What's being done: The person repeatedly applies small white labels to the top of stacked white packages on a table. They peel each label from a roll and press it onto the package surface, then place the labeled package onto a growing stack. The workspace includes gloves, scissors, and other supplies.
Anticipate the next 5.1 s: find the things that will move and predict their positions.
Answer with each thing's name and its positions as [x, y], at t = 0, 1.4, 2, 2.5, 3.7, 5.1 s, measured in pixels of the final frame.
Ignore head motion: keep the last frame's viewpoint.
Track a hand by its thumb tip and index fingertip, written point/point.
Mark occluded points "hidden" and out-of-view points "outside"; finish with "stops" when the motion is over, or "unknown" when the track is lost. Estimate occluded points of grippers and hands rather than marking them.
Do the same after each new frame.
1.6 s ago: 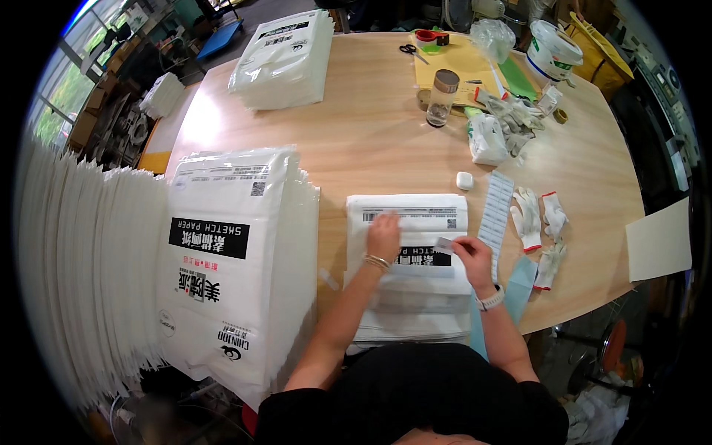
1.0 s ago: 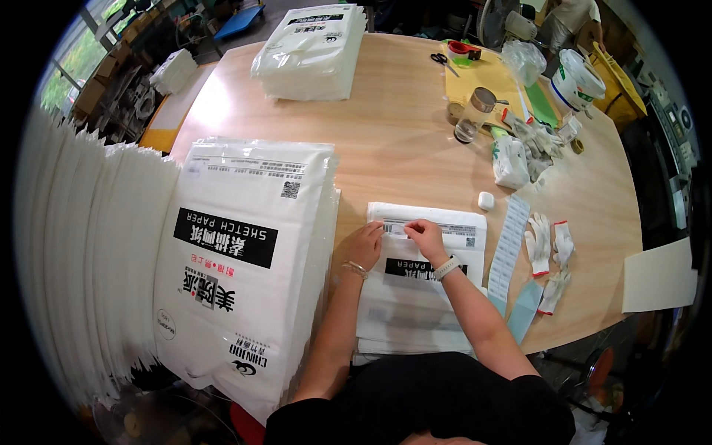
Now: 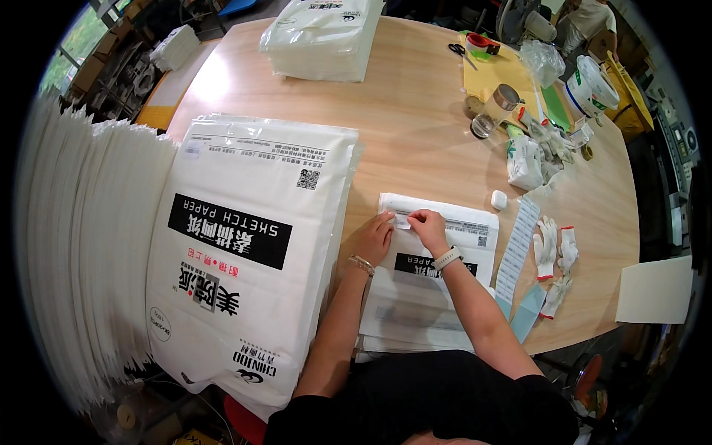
long blue backing strip of white labels: [510, 276] [510, 276] [510, 276] [498, 292] [510, 277] [510, 277]
white sketch paper bag: [429, 266] [416, 251] [425, 255] [425, 311] stops
small white label: hidden hidden hidden hidden [460, 249] [401, 225]
left hand: [390, 230]/[391, 228] [368, 192]/[363, 184] [388, 199]/[384, 189] [376, 331]/[375, 321] [402, 242]/[404, 231] [393, 240]/[397, 233]
right hand: [410, 219]/[410, 218] [605, 298]/[613, 292] [498, 304]/[498, 298] [505, 291]/[508, 282] [471, 250]/[469, 246] [403, 221]/[408, 217]

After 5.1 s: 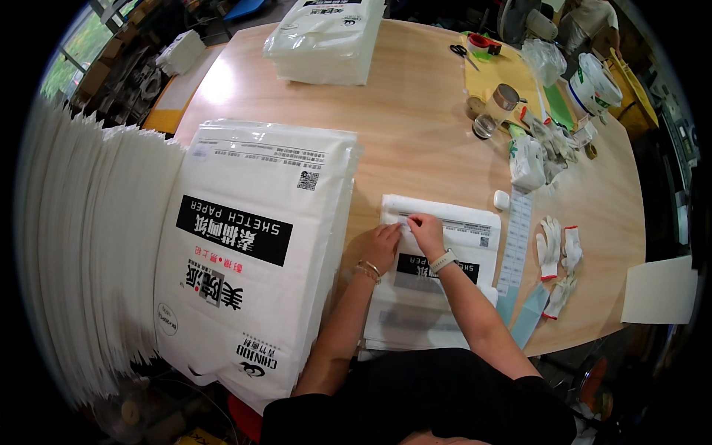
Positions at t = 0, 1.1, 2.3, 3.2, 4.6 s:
white sketch paper bag: [432, 268] [430, 258] [431, 305] stops
small white label: hidden hidden hidden [516, 278] [405, 221]
left hand: [396, 240]/[400, 233] [402, 207]/[396, 199] [399, 318]/[399, 311] [506, 268]/[504, 271] [391, 242]/[392, 213]
right hand: [406, 221]/[411, 218] [501, 285]/[504, 276] [521, 281]/[527, 268] [520, 292]/[525, 288] [412, 217]/[413, 217]

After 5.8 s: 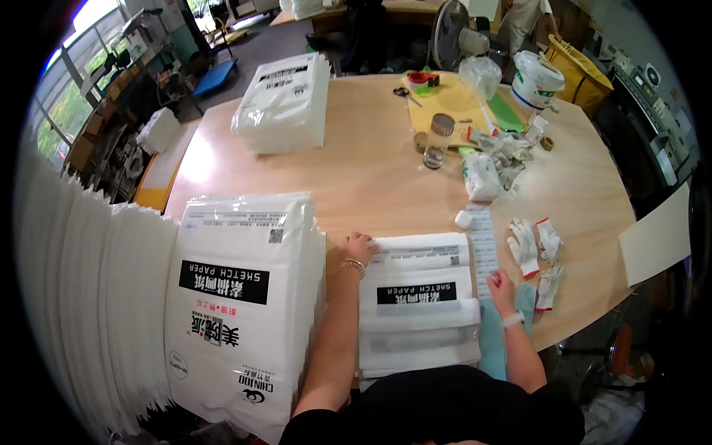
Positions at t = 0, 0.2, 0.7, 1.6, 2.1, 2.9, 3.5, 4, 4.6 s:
long blue backing strip of white labels: [487, 287] [487, 287] [487, 287] [483, 300] [480, 305] [494, 274] [491, 284] stops
white sketch paper bag: [416, 293] [412, 291] [410, 288] [415, 323] stops
small white label: hidden hidden hidden hidden hidden [495, 273] [434, 269] [380, 260] [379, 261]
left hand: [371, 247]/[367, 238] [370, 244]/[365, 238] [375, 237]/[371, 236] [427, 333]/[426, 322] [461, 304]/[461, 300] [487, 265]/[474, 268] [394, 273]/[394, 263] [367, 274]/[369, 268] [368, 274]/[371, 269]
right hand: [487, 278]/[492, 277] [503, 311]/[507, 309] [490, 315]/[496, 313] [489, 295]/[496, 294] [486, 316]/[488, 316] [508, 278]/[508, 271] [445, 269]/[444, 267] [386, 256]/[387, 255] [384, 256]/[385, 255]

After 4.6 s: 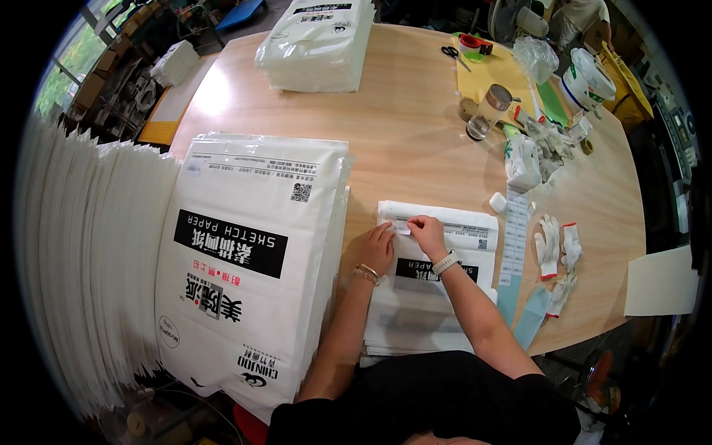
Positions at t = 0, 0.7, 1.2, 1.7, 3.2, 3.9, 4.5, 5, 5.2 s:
white sketch paper bag: [431, 270] [431, 271] [429, 267] [436, 267] [426, 303] stops
small white label: hidden hidden hidden hidden [509, 270] [418, 230] [401, 227] stops
left hand: [389, 241]/[392, 235] [387, 238]/[391, 227] [394, 212]/[388, 206] [395, 285]/[391, 283] [511, 262]/[506, 263] [394, 240]/[396, 227] [387, 237]/[390, 236] [389, 241]/[397, 229] [388, 240]/[396, 230]
right hand: [409, 224]/[410, 222] [438, 220]/[450, 211] [515, 303]/[520, 300] [505, 276]/[507, 272] [516, 275]/[520, 271] [427, 230]/[427, 230] [409, 224]/[410, 224] [408, 224]/[410, 223] [402, 227]/[409, 224]

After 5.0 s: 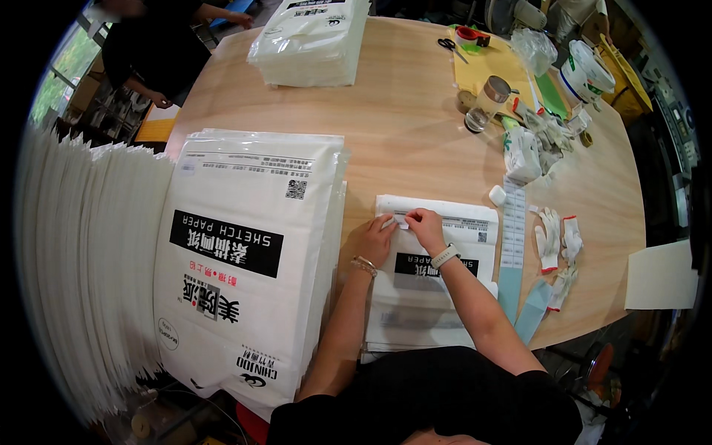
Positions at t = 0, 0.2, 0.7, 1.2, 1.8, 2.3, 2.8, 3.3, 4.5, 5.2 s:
white sketch paper bag: [429, 265] [429, 265] [434, 263] [432, 257] [427, 296] [427, 296] [427, 296] [427, 296] [427, 296] hidden
white sketch paper bag: hidden hidden hidden [431, 265] [431, 265] [431, 265] [431, 265] [431, 265] [435, 264] [434, 300]
small white label: hidden hidden hidden hidden hidden [518, 254] [432, 225] [399, 221] hidden hidden
left hand: [388, 235]/[395, 224] [387, 235]/[395, 224] [388, 206]/[385, 196] [389, 270]/[379, 266] [488, 240]/[488, 248] [505, 240]/[497, 244] [389, 234]/[392, 224] [383, 234]/[389, 220] [388, 209]/[386, 198] [397, 334]/[402, 318]
right hand: [407, 218]/[408, 217] [401, 221]/[408, 218] [504, 255]/[508, 253] [514, 281]/[517, 280] [519, 251]/[520, 242] [530, 257]/[532, 252] [441, 227]/[440, 225] [408, 218]/[407, 217] [488, 243]/[496, 238] [509, 261]/[516, 256]

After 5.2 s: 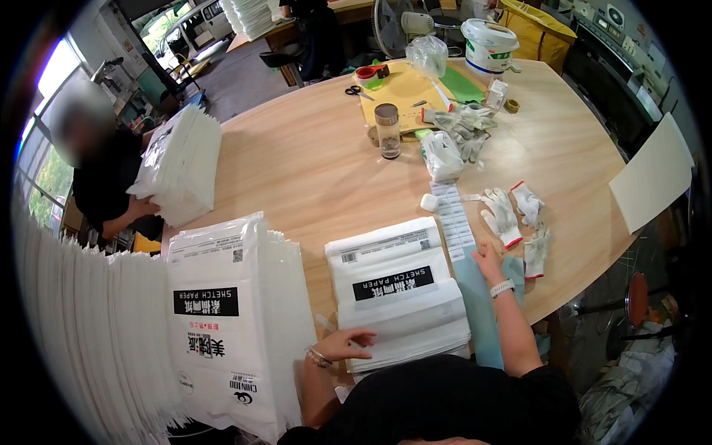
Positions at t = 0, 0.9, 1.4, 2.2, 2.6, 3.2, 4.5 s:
long blue backing strip of white labels: [465, 258] [463, 242] [464, 250] stops
small white label: hidden [460, 241] [362, 256] [353, 259] hidden hidden hidden
left hand: [370, 350]/[373, 336] [450, 234]/[450, 240] [345, 274]/[344, 267] [348, 274]/[348, 265] [350, 277]/[351, 266] [341, 260]/[336, 252] [345, 298]/[346, 303]
right hand: [474, 253]/[480, 245] [466, 247]/[467, 243] [369, 253]/[371, 252] [358, 254]/[360, 252] [355, 254]/[363, 233] [488, 270]/[493, 265] [443, 313]/[442, 313]

